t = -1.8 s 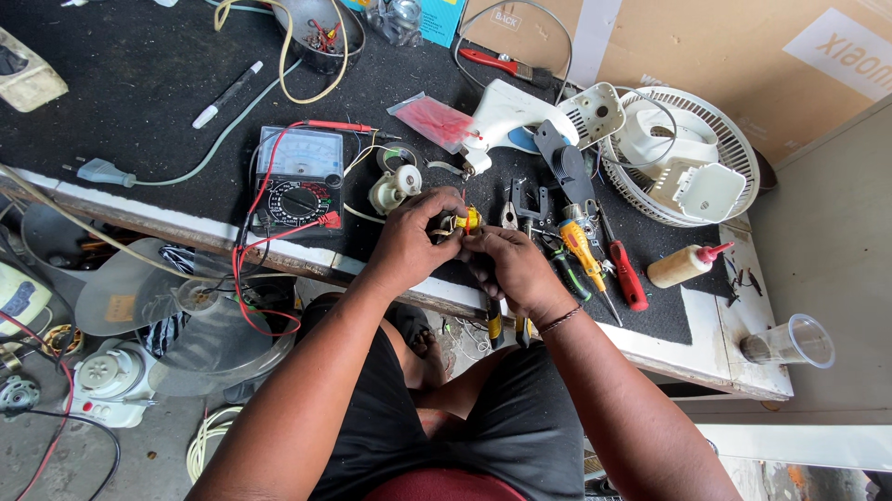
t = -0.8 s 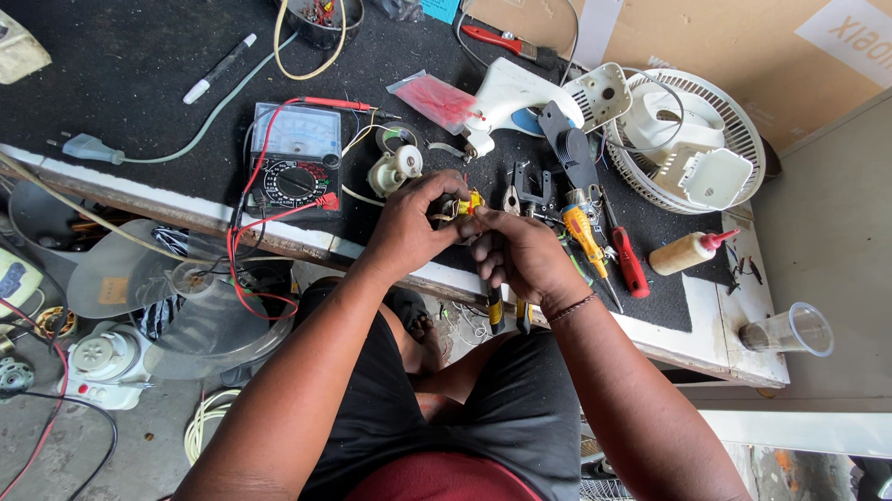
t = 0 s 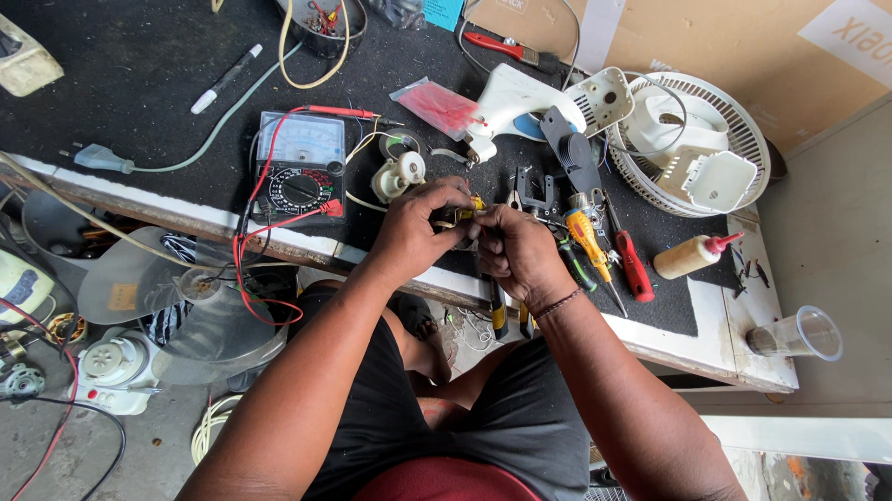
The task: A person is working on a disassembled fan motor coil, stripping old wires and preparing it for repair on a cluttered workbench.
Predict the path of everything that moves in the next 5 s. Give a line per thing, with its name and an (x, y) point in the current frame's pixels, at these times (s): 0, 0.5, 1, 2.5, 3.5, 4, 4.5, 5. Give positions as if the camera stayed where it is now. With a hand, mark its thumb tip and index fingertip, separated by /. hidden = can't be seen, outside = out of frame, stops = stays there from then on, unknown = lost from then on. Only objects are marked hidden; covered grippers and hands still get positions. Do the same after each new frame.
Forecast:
green and black wire cutters: (573, 260) (573, 260) (573, 260) (573, 260) (573, 260) (587, 251) (599, 248) (598, 226)
left hand: (476, 220)/(472, 199) (473, 235)/(464, 183) (480, 248)/(469, 194) (473, 242)/(479, 216) (482, 248)/(475, 188) (477, 239)/(471, 183) (471, 242)/(463, 192) (469, 244)/(463, 192)
right hand: (476, 217)/(475, 229) (502, 185)/(501, 186) (480, 194)/(478, 195) (476, 198)/(473, 198) (645, 244)/(645, 232) (563, 265)/(577, 249) (598, 256)/(596, 249) (595, 227)/(586, 228)

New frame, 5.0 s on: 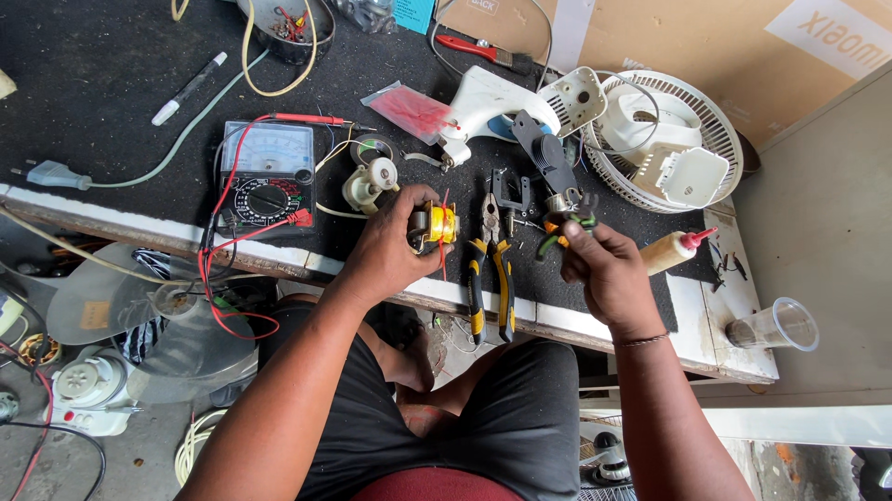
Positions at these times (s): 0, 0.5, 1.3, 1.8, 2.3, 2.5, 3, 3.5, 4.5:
green and black wire cutters: (562, 231) (482, 212) (475, 211) (471, 208) (468, 206) (467, 205) (472, 199) (504, 200) hidden
left hand: (442, 250)/(433, 199) (443, 250)/(436, 196) (443, 251)/(437, 195) (444, 248)/(436, 195) (443, 249)/(435, 195) (443, 249)/(434, 195) (441, 246)/(432, 194) (444, 234)/(433, 180) (437, 221)/(437, 193)
right hand: (568, 230)/(559, 230) (488, 219)/(480, 190) (478, 215)/(470, 186) (480, 211)/(468, 183) (482, 206)/(455, 185) (482, 205)/(456, 188) (479, 207)/(468, 187) (491, 211)/(489, 185) (472, 223)/(460, 185)

